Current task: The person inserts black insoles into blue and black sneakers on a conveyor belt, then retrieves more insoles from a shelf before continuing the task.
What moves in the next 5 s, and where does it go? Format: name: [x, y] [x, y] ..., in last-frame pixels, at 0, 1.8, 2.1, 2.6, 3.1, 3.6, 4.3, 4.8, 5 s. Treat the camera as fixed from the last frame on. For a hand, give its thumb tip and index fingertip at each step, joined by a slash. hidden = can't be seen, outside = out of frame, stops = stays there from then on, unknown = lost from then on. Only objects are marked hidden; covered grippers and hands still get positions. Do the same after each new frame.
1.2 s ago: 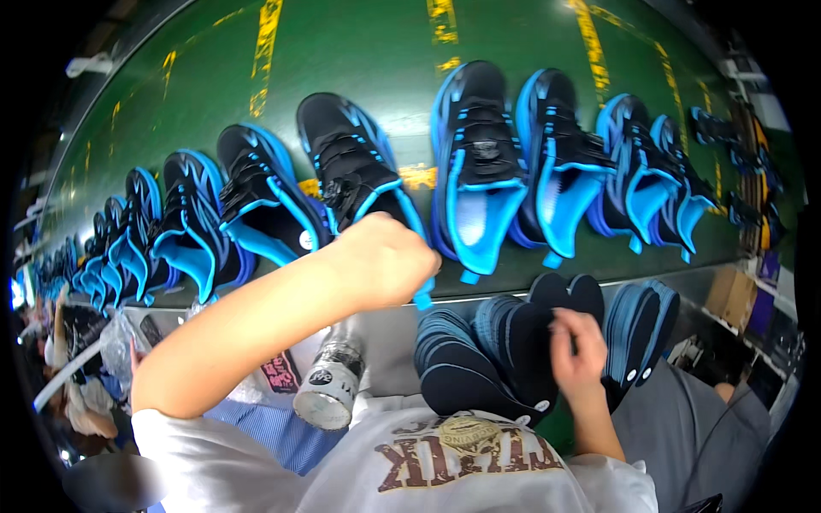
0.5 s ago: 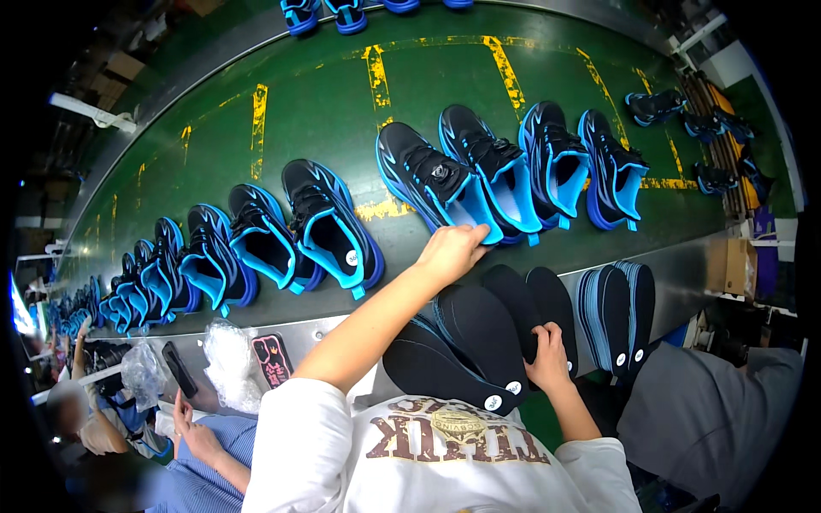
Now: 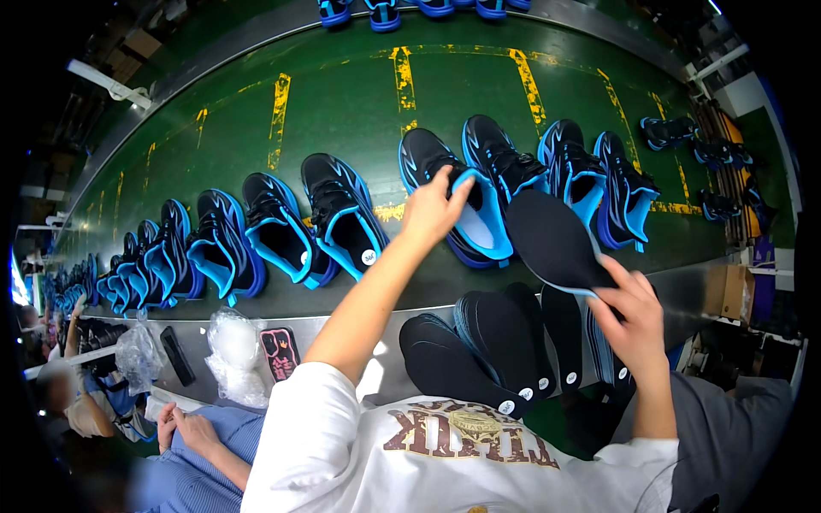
black and blue sneaker: [454, 198] [448, 198] [447, 197] [435, 193] [431, 197] [432, 185] stops
black and blue sneaker: [503, 169] [503, 169] [503, 169] [503, 169] [503, 169] [503, 169] [507, 193] stops
black insole: [558, 244] [469, 216] [472, 212] [448, 210] stops
black insole: [562, 333] [562, 333] [562, 333] [562, 333] [589, 316] [632, 314] [524, 213] [522, 210] [513, 206]
left hand: [467, 182]/[444, 174] [455, 176]/[444, 165] [457, 184]/[450, 174] [423, 186]/[419, 184] [408, 180]/[401, 183] [492, 173]/[470, 185] [518, 152]/[498, 172] [518, 157]/[500, 173] [518, 159]/[500, 176]
right hand: [594, 303]/[601, 296] [484, 247]/[490, 245] [483, 257]/[486, 241] [459, 280]/[462, 262] [588, 344]/[601, 323] [622, 339]/[624, 339] [522, 227]/[526, 218] [532, 232]/[530, 231] [513, 218]/[514, 217]

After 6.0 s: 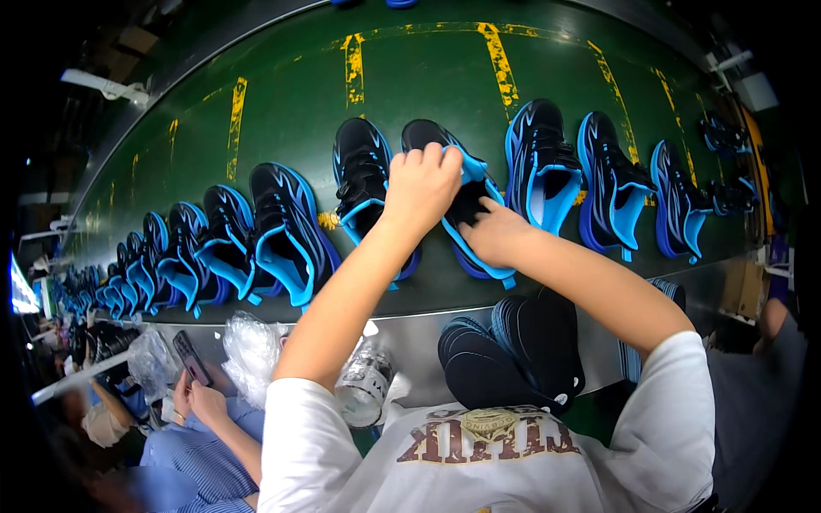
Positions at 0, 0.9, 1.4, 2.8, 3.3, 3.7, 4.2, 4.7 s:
black and blue sneaker: [543, 167] [543, 167] [543, 167] [543, 167] [543, 167] [544, 181] stops
black insole: [470, 209] [489, 216] stops
black insole: hidden [581, 313] [581, 313] [581, 313] [590, 325] [626, 329] [670, 270] [571, 202]
left hand: [458, 172]/[444, 157] [445, 196]/[442, 166] [441, 173]/[428, 168] [456, 234]/[454, 228] [541, 182]/[522, 144] [570, 151]/[556, 135] [567, 152]/[535, 145] [560, 135]/[531, 154]
right hand: [472, 248]/[483, 242] [492, 298]/[500, 286] [489, 286]/[498, 272] [526, 299]/[529, 277] [590, 355]/[599, 344] [614, 352]/[640, 324] [680, 317]/[683, 307] [574, 217]/[572, 214]

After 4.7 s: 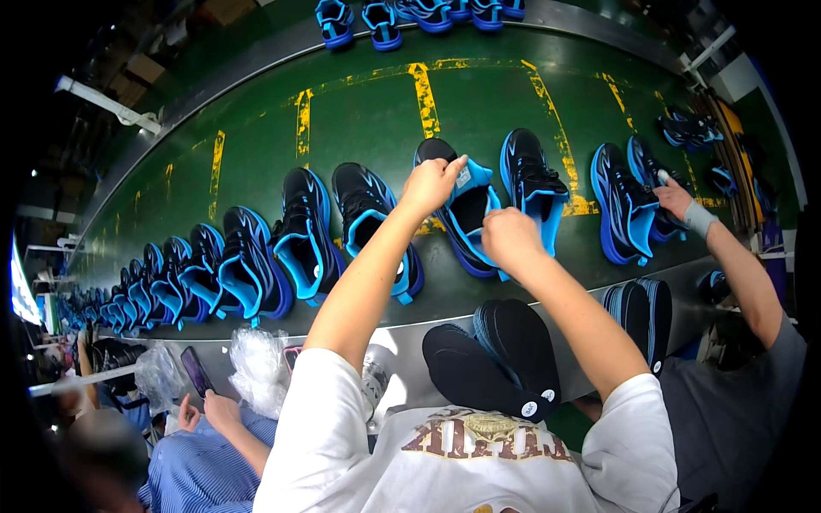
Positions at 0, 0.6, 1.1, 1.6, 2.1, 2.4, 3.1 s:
black and blue sneaker: [462, 208] [465, 206] [463, 206] [462, 208] [463, 208] [452, 217] [380, 237]
black and blue sneaker: [534, 190] [534, 190] [534, 190] [534, 190] [534, 190] [534, 190] [580, 187]
left hand: [465, 158]/[445, 180] [472, 166]/[456, 178] [470, 168]/[454, 183] [468, 171]/[452, 157] [458, 201]/[453, 187] [448, 229]/[446, 223] [388, 383]/[380, 381]
right hand: [490, 233]/[490, 231] [496, 251]/[503, 241] [477, 234]/[479, 233] [493, 255]/[497, 252] [499, 284]/[505, 276] [502, 309]/[501, 300] [605, 224]/[610, 213]

